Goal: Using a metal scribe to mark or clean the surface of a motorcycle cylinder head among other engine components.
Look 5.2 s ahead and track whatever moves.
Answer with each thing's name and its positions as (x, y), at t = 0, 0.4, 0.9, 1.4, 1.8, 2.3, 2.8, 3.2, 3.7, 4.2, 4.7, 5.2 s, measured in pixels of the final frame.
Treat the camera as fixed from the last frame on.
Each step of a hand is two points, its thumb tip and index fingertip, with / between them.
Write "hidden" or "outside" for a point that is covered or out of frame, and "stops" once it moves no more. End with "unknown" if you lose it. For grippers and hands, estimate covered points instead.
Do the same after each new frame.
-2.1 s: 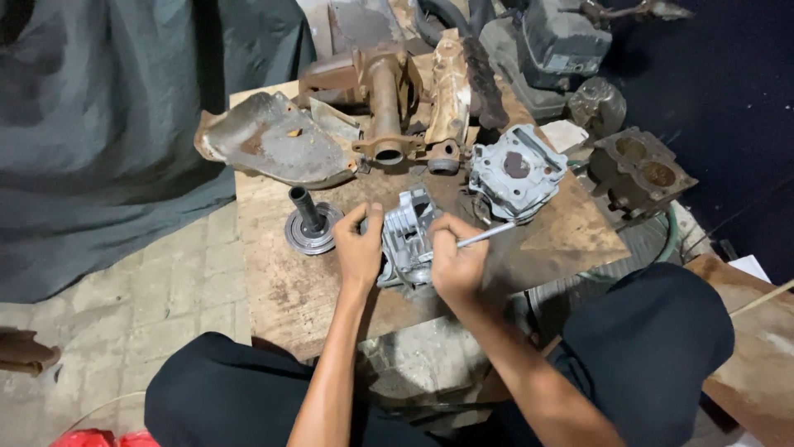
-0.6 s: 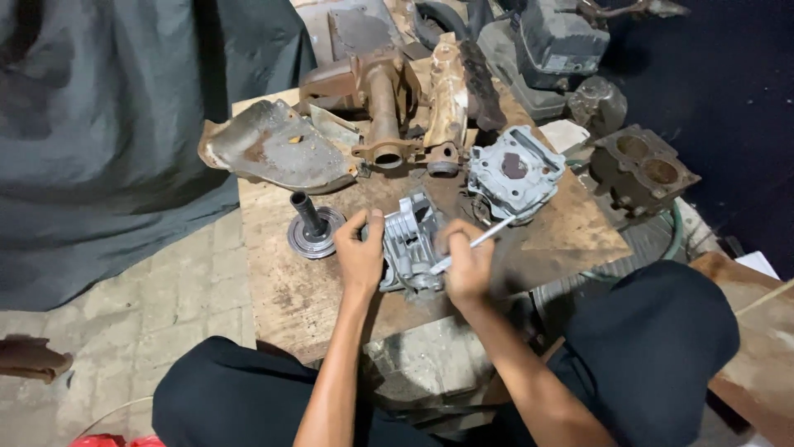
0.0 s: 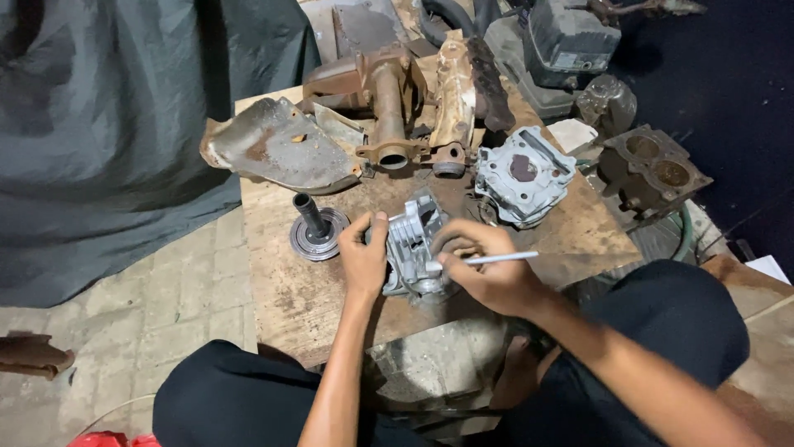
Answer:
thin silver metal scribe: (481, 260) (469, 250) (467, 268) (475, 243) (494, 241) (475, 263) (482, 258) (487, 271) (482, 268) stops
right hand: (441, 256)/(428, 248) (435, 235)/(430, 258) (436, 259)/(427, 276) (442, 232)/(429, 243) (489, 210)/(445, 219) (443, 262)/(423, 274) (447, 253)/(441, 272) (448, 254)/(440, 274) (451, 245)/(445, 265) (448, 244)/(441, 268) (452, 243)/(444, 260) (447, 249)/(441, 270)

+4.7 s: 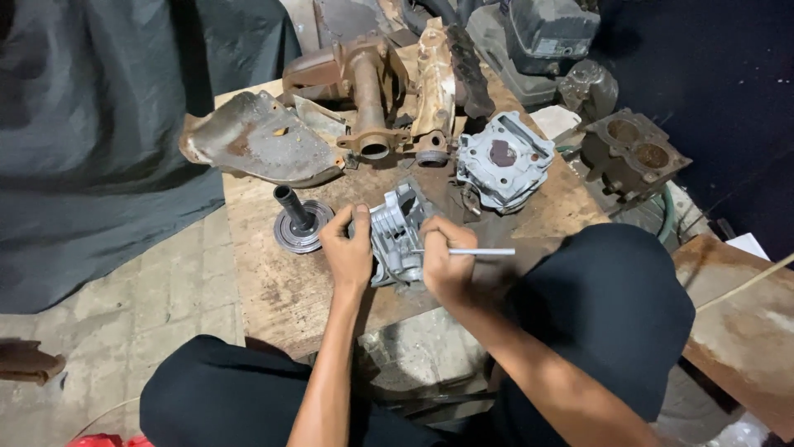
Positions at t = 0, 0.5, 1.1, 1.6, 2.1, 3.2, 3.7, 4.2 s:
thin silver metal scribe: (463, 251) (465, 252) (464, 254) (462, 255) (464, 260) (463, 261) (501, 245) (515, 280)
finned silver cylinder head: (399, 237) (400, 238) (399, 238) (398, 238) (400, 239) (402, 240) (408, 246) (421, 244)
left hand: (362, 206)/(361, 238) (361, 206)/(359, 238) (361, 207)/(360, 239) (361, 208)/(360, 240) (362, 210)/(361, 241) (365, 211)/(364, 242) (378, 222)/(373, 250) (413, 228)/(403, 250)
right hand: (432, 233)/(425, 251) (427, 239)/(421, 261) (432, 233)/(423, 250) (429, 236)/(421, 253) (427, 245)/(420, 263) (433, 241)/(424, 258) (486, 212)/(447, 230) (473, 258)/(461, 271)

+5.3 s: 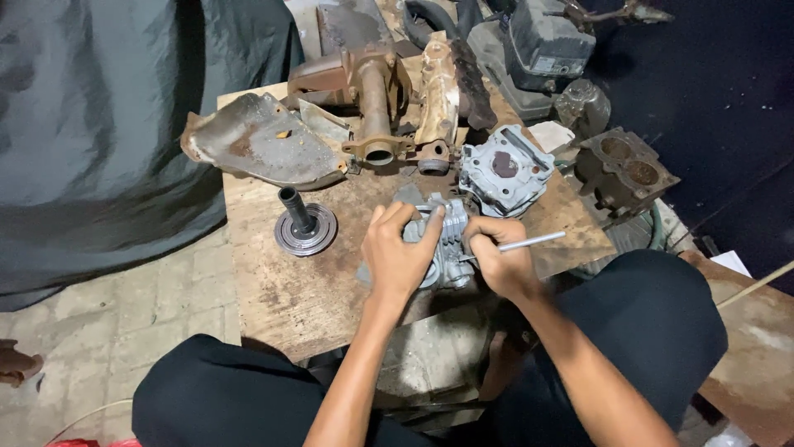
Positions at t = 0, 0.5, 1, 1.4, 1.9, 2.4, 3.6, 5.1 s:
thin silver metal scribe: (512, 246) (520, 238) (512, 244) (534, 246) (504, 270) (488, 272) (484, 277) (490, 298)
left hand: (442, 210)/(420, 234) (456, 194)/(432, 219) (465, 199)/(436, 223) (430, 191)/(414, 215) (418, 212)/(408, 237) (415, 216)/(408, 242) stops
right hand: (474, 240)/(470, 259) (486, 229)/(480, 249) (478, 243)/(468, 263) (501, 225)/(492, 243) (472, 247)/(461, 257) (455, 248)/(456, 272) (461, 240)/(453, 265) (473, 259)/(472, 285)

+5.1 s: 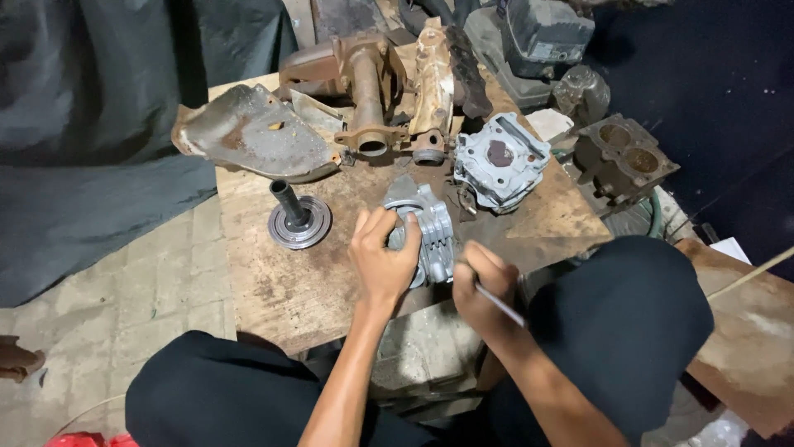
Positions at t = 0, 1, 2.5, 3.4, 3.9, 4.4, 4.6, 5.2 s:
thin silver metal scribe: (488, 296) (483, 278) (483, 285) (529, 296) (498, 300) (509, 287) (500, 287) (480, 296)
left hand: (410, 212)/(402, 239) (415, 212)/(405, 238) (410, 203)/(403, 228) (417, 202)/(404, 230) (414, 199)/(401, 227) (408, 203)/(399, 212) (408, 204)/(397, 219) (411, 202)/(403, 229)
right hand: (471, 256)/(470, 282) (463, 241)/(453, 259) (465, 249)/(467, 275) (527, 272)/(499, 272) (489, 258)/(478, 272) (492, 275)/(485, 275) (474, 277)/(471, 272) (466, 258)/(462, 275)

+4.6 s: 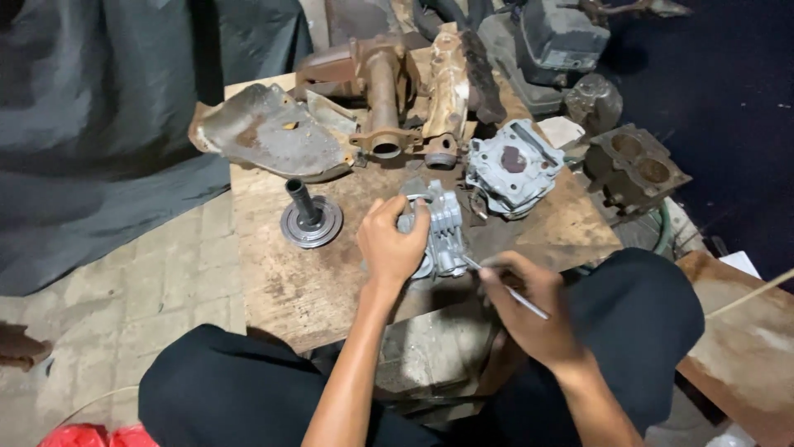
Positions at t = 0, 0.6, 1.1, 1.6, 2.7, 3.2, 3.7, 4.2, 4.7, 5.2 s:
thin silver metal scribe: (509, 291) (489, 299) (494, 288) (494, 271) (481, 243) (494, 254) (502, 275) (505, 282) (498, 303) (489, 272)
left hand: (420, 205)/(408, 220) (423, 203)/(414, 230) stops
right hand: (483, 279)/(481, 274) (476, 261)/(471, 278) (474, 260)/(482, 286) (469, 242)/(492, 278) (450, 225)/(474, 257) (477, 226)/(481, 248) (483, 253)/(479, 270) (485, 247)/(481, 267) (478, 260)/(467, 267) (474, 240)/(463, 260)

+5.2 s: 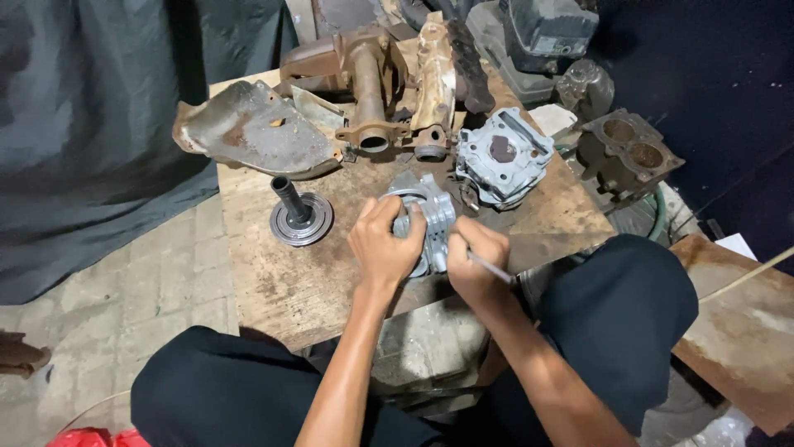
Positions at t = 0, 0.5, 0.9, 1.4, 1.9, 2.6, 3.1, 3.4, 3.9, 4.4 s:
thin silver metal scribe: (481, 263) (484, 276) (489, 285) (491, 276) (488, 274) (490, 294) (490, 298) (486, 279) (486, 286) (477, 264)
right hand: (466, 232)/(455, 252) (469, 240)/(457, 262) (472, 253)/(465, 272) (472, 251)/(463, 263) (469, 242)/(461, 256) (470, 257)/(465, 277) (475, 259)/(467, 278) (469, 242)/(465, 261) (466, 256)/(470, 276) (460, 234)/(458, 255)

